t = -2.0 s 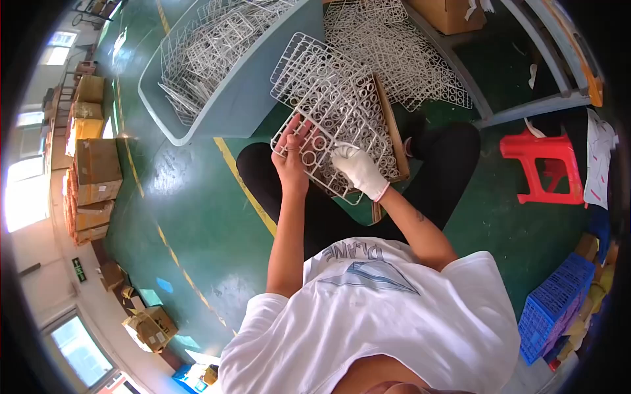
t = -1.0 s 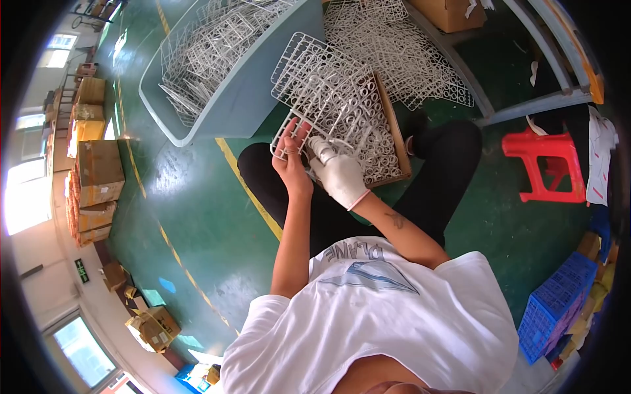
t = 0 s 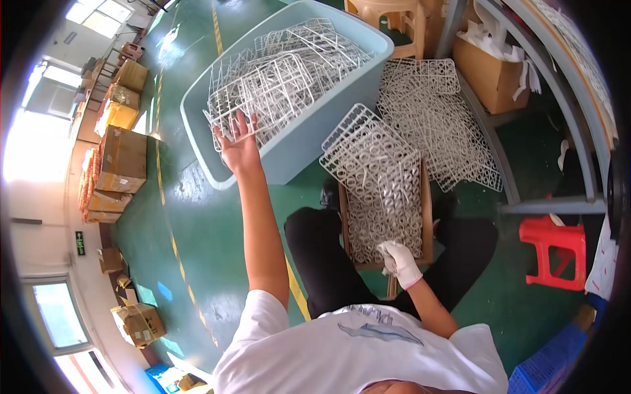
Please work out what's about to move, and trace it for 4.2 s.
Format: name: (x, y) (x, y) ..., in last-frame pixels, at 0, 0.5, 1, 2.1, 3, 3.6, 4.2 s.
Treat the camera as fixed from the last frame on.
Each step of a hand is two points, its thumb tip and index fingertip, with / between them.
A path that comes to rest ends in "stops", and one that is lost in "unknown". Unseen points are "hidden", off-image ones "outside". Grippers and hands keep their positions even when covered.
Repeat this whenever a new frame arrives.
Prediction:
white plastic sprue frame: (246, 103) (265, 91) stops
white plastic sprue frame: (370, 156) (370, 156) (370, 156) (373, 159) (372, 167) (370, 161) (350, 187)
left hand: (218, 139)/(215, 127) (220, 91)/(223, 97) (391, 214)/(403, 186) (387, 192)/(382, 193) (355, 179)/(361, 171) (341, 169)/(352, 162) (320, 196)/(330, 180)
right hand: (386, 241)/(385, 253) (397, 228)/(397, 237) (411, 224)/(387, 233) (461, 273)/(475, 265) (393, 391)/(410, 387) (410, 382)/(417, 372) (460, 333)/(459, 309)

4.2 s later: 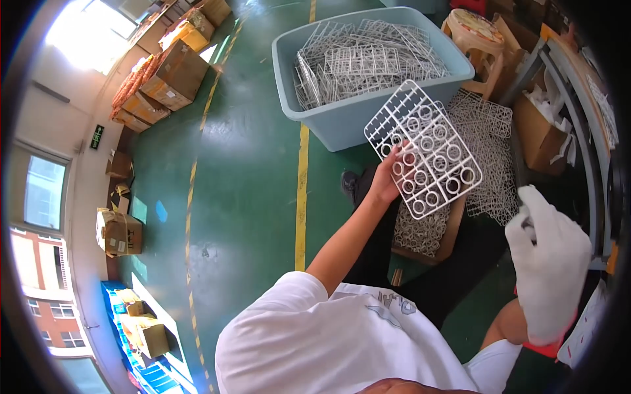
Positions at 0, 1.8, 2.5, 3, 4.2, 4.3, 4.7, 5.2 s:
white plastic sprue frame: (422, 150) (430, 154) (444, 164) (441, 166) (442, 164) (444, 163) (448, 176) (445, 169)
bunch of white plastic rings: hidden hidden hidden hidden (455, 206) (447, 197) (446, 213) (462, 187)
left hand: (392, 150)/(404, 142) (416, 168)/(423, 161) (415, 174)/(421, 170) (411, 175)/(417, 172) (416, 173)/(422, 171) (417, 175)/(424, 173) (414, 182)/(420, 180) (418, 179)/(424, 179)
right hand: (524, 221)/(526, 191) (449, 208)/(451, 202) (469, 219)/(464, 236) (456, 216)/(451, 233) (445, 208)/(442, 209) (443, 201)/(445, 197) (446, 207)/(445, 222) (457, 188)/(459, 188)

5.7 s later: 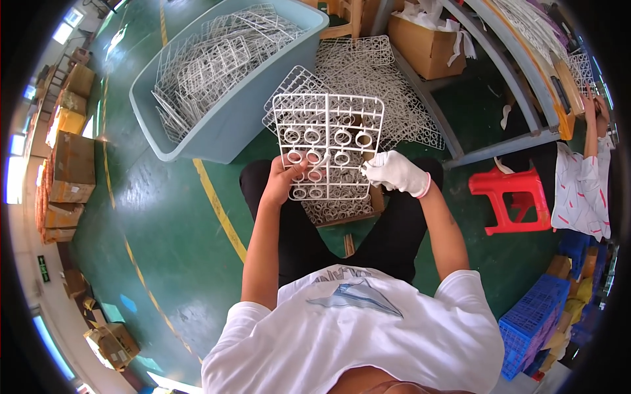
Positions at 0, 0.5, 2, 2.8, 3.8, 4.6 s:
white plastic sprue frame: (327, 146) (318, 134) (326, 138) (316, 147) (343, 172) (337, 192)
bunch of white plastic rings: (367, 169) (353, 140) hidden hidden hidden hidden
left hand: (306, 161)/(311, 160) (304, 152)/(310, 149) (309, 158)/(314, 155) (299, 166)/(304, 163) (321, 189)/(318, 180) (318, 198)/(324, 198)
right hand: (364, 169)/(372, 180) (347, 149)/(347, 138) (373, 147)/(377, 148) (352, 174)/(354, 171) (337, 181)/(323, 193) (357, 192)/(357, 177)

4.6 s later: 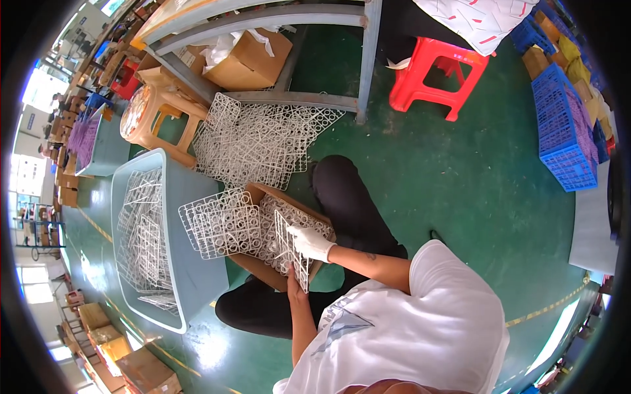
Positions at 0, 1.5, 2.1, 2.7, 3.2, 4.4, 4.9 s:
white plastic sprue frame: (291, 250) (262, 267) (269, 258) (281, 247) (279, 247) (269, 234) (273, 234)
left hand: (287, 265)/(294, 257) (280, 270)/(282, 254) (284, 267)/(286, 255) (285, 267)/(283, 261) (288, 250)/(276, 252) (290, 253)/(276, 248) (286, 255)/(285, 251)
right hand: (296, 243)/(288, 230) (283, 286)/(269, 274) (285, 285)/(273, 278) (304, 233)/(296, 220) (292, 253)/(281, 245) (285, 235)/(279, 225) (290, 231)/(282, 223)

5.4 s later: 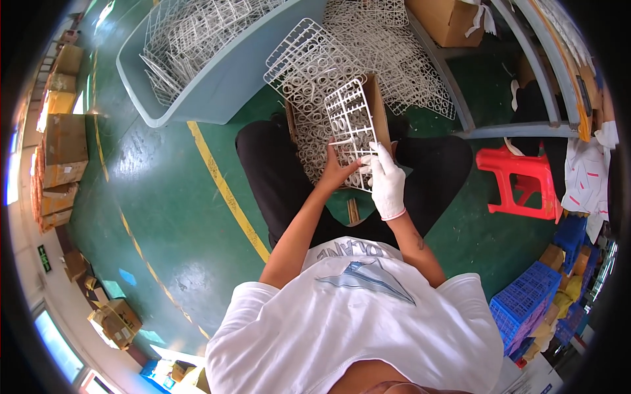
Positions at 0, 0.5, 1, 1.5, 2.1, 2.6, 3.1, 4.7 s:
white plastic sprue frame: (353, 134) (357, 133) (366, 130) (365, 128) (370, 127) (362, 122) (357, 121) (378, 114)
left hand: (361, 161)/(334, 137) (348, 157)/(331, 136) (364, 169)/(342, 138) (364, 172)/(353, 140) (346, 157)/(344, 142) (353, 158)/(349, 153) (354, 159)/(349, 149) (341, 152)/(348, 150)
right hand: (376, 158)/(372, 144) (381, 152)/(377, 139) (389, 145)/(387, 132) (387, 143)/(385, 130) (401, 137)/(403, 124) (400, 136)/(395, 127) (394, 134)/(388, 126) (414, 130)/(405, 125)

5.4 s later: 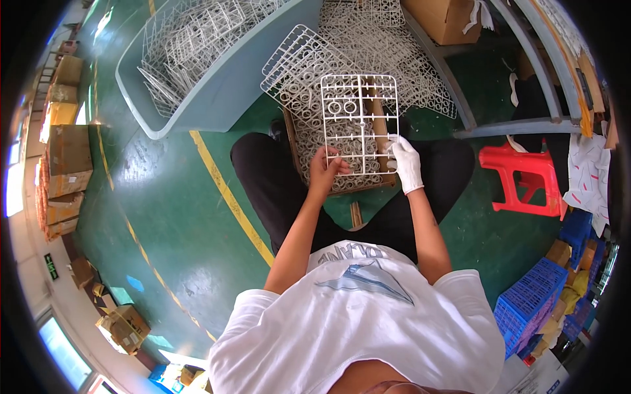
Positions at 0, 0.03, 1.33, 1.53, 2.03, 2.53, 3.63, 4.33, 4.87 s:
white plastic sprue frame: (361, 124) (363, 125) (346, 137) (345, 140) (345, 139) (349, 140) (345, 135) (363, 131) (250, 64)
left hand: (340, 158)/(339, 151) (339, 159)/(338, 150) (322, 132)/(319, 131) (318, 132)/(322, 133) (330, 134)/(329, 130) (329, 133)/(340, 137) (327, 132)/(322, 129) (326, 133)/(328, 125) (219, 86)/(225, 70)
right hand: (395, 143)/(389, 136) (396, 144)/(389, 138) (388, 144)/(380, 142) (389, 146)/(380, 143) (389, 147)/(382, 143) (392, 148)/(385, 143) (389, 145)/(386, 138) (403, 144)/(397, 138) (379, 148)/(372, 148)

